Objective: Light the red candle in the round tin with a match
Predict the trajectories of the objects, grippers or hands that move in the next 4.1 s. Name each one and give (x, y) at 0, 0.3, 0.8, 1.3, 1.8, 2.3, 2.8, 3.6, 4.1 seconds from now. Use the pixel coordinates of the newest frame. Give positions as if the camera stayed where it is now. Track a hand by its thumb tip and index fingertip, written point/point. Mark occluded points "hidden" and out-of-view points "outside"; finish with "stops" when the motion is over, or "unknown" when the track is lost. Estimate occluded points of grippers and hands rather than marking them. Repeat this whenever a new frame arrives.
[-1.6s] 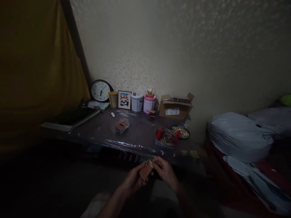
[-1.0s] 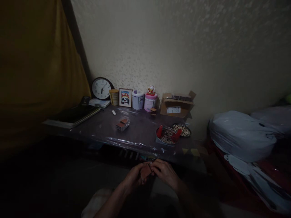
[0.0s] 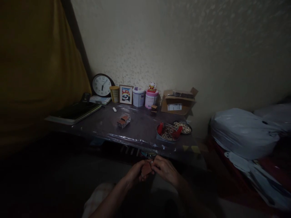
small brown matchbox: (146, 169) (147, 169) (147, 168) (146, 167) (147, 166) (147, 166) (146, 165) (142, 160) (141, 159)
left hand: (147, 161)/(153, 161) (147, 162)/(153, 160) (147, 161)/(153, 160) (147, 160)/(154, 159) (147, 159)/(153, 158) (146, 159)/(153, 157) (146, 159)/(153, 156) (140, 153)/(146, 152) (139, 153)/(143, 153)
right hand: (153, 166)/(154, 171) (154, 165)/(154, 168) (155, 164)/(153, 166) (153, 162)/(153, 165) (156, 158)/(154, 160) (154, 161)/(153, 162) (156, 156)/(155, 157) (156, 152)/(155, 153) (147, 160)/(144, 160)

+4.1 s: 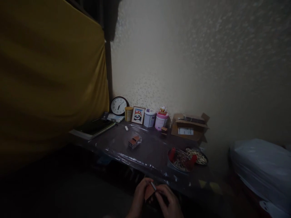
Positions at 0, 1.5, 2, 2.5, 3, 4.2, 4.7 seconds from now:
small brown matchbox: (150, 191) (156, 189) (160, 189) (162, 187) (166, 188) (138, 194) (139, 192)
wooden matchstick: hidden (163, 183) (165, 184) (169, 183) (172, 187) (188, 163) (184, 158)
left hand: (149, 181)/(153, 182) (155, 184)/(157, 182) (158, 185)/(158, 183) (161, 183)/(161, 183) (163, 186)/(163, 184) (137, 193)/(141, 190) (138, 191)/(142, 190)
right hand: (157, 193)/(154, 192) (169, 185)/(166, 184) (168, 185)/(165, 184) (175, 186)/(172, 184) (180, 195)/(175, 192) (195, 167)/(191, 168) (189, 162)/(188, 162)

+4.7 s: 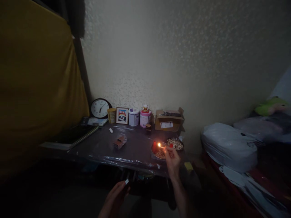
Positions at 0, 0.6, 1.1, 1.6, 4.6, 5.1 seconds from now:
wooden matchstick: (162, 147) (159, 142) (158, 142) (158, 142) (157, 142) (181, 147)
right hand: (165, 149)/(165, 149) (162, 145)/(161, 144) (161, 144)/(160, 143) (160, 144)/(160, 144) (160, 143)/(160, 144) (187, 146)/(187, 147)

